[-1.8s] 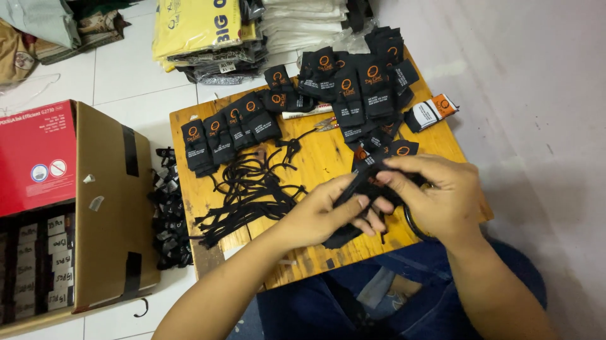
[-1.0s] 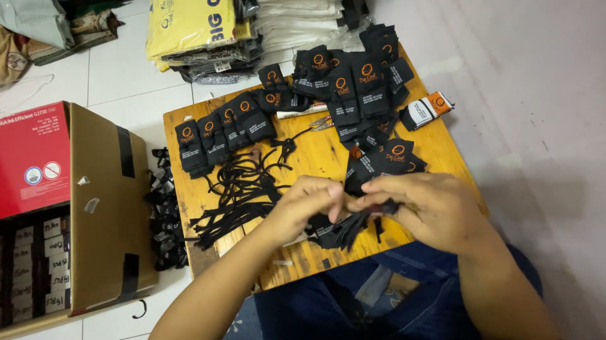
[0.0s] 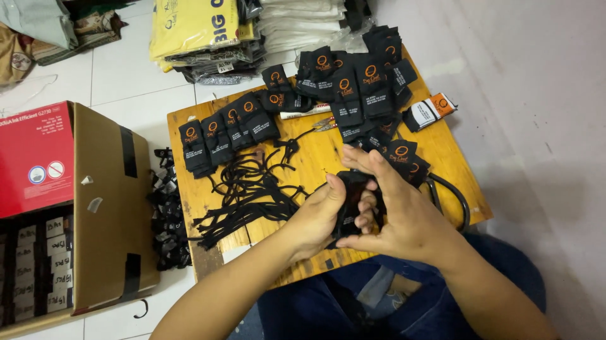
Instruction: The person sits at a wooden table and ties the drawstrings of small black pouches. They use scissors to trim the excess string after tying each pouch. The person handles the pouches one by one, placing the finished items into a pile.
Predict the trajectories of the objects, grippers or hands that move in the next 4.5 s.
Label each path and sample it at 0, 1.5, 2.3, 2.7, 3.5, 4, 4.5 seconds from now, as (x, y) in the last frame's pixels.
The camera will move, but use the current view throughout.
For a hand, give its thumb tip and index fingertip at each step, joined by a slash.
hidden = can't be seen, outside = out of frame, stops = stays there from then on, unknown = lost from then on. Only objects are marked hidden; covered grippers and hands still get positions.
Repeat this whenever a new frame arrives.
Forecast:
stack of black fabric labels with orange logo: (352, 206) (354, 191) (355, 190) (360, 193) (355, 193) (392, 177) (407, 174)
left hand: (334, 174)/(375, 191) (366, 206)/(366, 215) (346, 187)/(345, 179) (351, 197)/(350, 187) (344, 182)/(343, 176) (261, 169)/(266, 170) (243, 207)/(240, 204)
right hand: (339, 247)/(370, 152) (363, 195)/(358, 186) (362, 179)/(363, 178) (372, 182)/(353, 181) (362, 188)/(359, 191) (402, 168)/(406, 161) (418, 168)/(424, 154)

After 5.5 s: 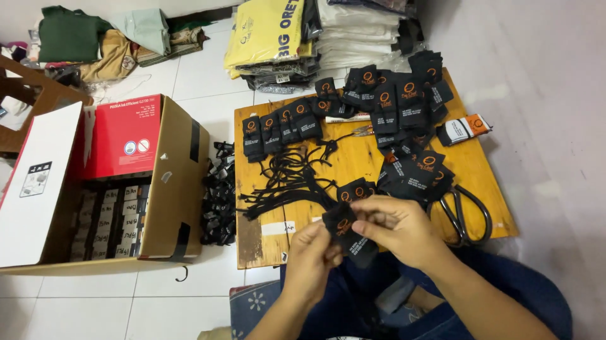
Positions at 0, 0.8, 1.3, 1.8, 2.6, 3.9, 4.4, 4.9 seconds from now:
stack of black fabric labels with orange logo: (349, 235) (330, 243) (313, 239) (313, 239) (318, 239) (319, 251) stops
short black string: hidden hidden hidden (328, 243) (312, 242) (311, 245) (318, 245) (317, 243)
left hand: (326, 219)/(340, 233) (328, 241)/(322, 253) (314, 241)/(296, 232) (314, 237)/(299, 233) (315, 246)/(307, 232) (317, 259)/(315, 231) (318, 249)/(320, 244) (317, 247)/(318, 244)
right hand: (355, 228)/(348, 207) (356, 235)/(358, 238) (347, 257)/(354, 256) (340, 248)/(331, 254) (337, 250)/(332, 254) (321, 247)/(317, 239) (324, 245)/(324, 243) (322, 248)/(324, 236)

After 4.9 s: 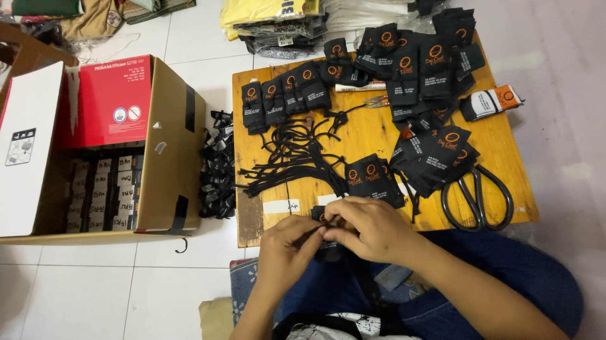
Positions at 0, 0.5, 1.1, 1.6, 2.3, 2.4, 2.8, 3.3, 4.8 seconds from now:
stack of black fabric labels with orange logo: (327, 234) (327, 229) (331, 231) (333, 219) (337, 223) (339, 223) stops
short black string: (323, 227) (321, 222) (321, 224) (333, 220) (337, 222) (340, 221) (343, 221) (343, 219) (338, 229)
left hand: (324, 231)/(325, 228) (320, 227)/(323, 229) (317, 222)/(323, 224) (317, 230)/(323, 223) (316, 234)/(317, 232) (319, 236)/(318, 238) (325, 245)/(319, 254) (325, 244)/(317, 255) (338, 234)/(345, 230)
right hand: (328, 232)/(331, 219) (333, 224)/(328, 225) (329, 229)/(322, 221) (348, 215)/(346, 217) (359, 215)/(364, 217) (359, 213)/(365, 215) (358, 209)/(365, 210) (355, 206)/(358, 209) (338, 226)/(338, 223)

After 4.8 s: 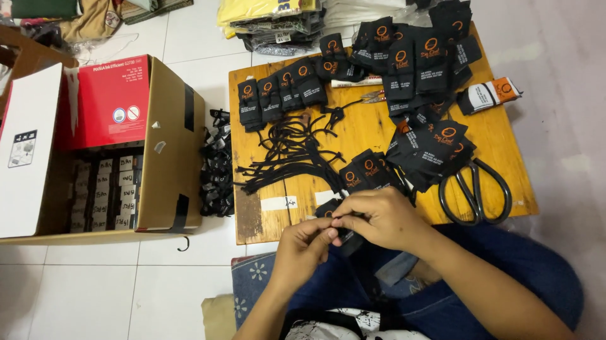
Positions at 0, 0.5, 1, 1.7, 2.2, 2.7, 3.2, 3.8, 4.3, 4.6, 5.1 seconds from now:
black-handled scissors: (470, 176) (470, 176) (470, 176) (470, 176) (470, 176) (470, 176) (470, 176) (461, 182) (488, 175) (551, 208) (390, 288)
short black string: (335, 225) (328, 219) (330, 219) (332, 223) (330, 222) (326, 221) (324, 222) (323, 224) (323, 225) (321, 225) (318, 225)
left hand: (335, 230)/(343, 226) (331, 225)/(335, 232) (326, 226)/(328, 222) (326, 223)/(333, 231) (318, 223)/(322, 227) (307, 222)/(310, 229) (310, 229)/(316, 232) (314, 235)/(315, 228) stops
right hand: (335, 222)/(334, 218) (336, 222)/(326, 212) (336, 217)/(333, 216) (333, 226)/(337, 222) (340, 223)/(343, 223) (345, 223)/(348, 226) (364, 218)/(360, 215) (459, 207)/(478, 168) (501, 205)/(514, 169) (565, 235)/(588, 202) (392, 311)/(374, 288)

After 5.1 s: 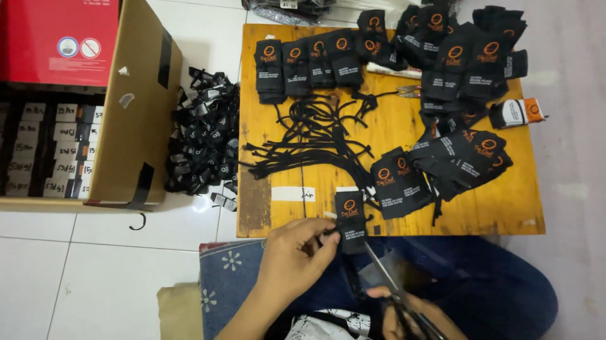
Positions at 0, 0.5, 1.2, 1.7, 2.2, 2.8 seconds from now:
black-handled scissors: (395, 293) (374, 276) (381, 281) (391, 278) (386, 274) (395, 270)
short black string: (344, 225) (344, 222) (353, 223) stops
left hand: (335, 236)/(335, 228) (336, 237)/(340, 235) (328, 232)/(331, 233) (349, 230)/(353, 219) stops
right hand: (397, 317)/(373, 291) (414, 320)/(352, 277) (388, 300)/(365, 294) (426, 318)/(365, 286) (415, 308)/(363, 280) (417, 301)/(370, 281)

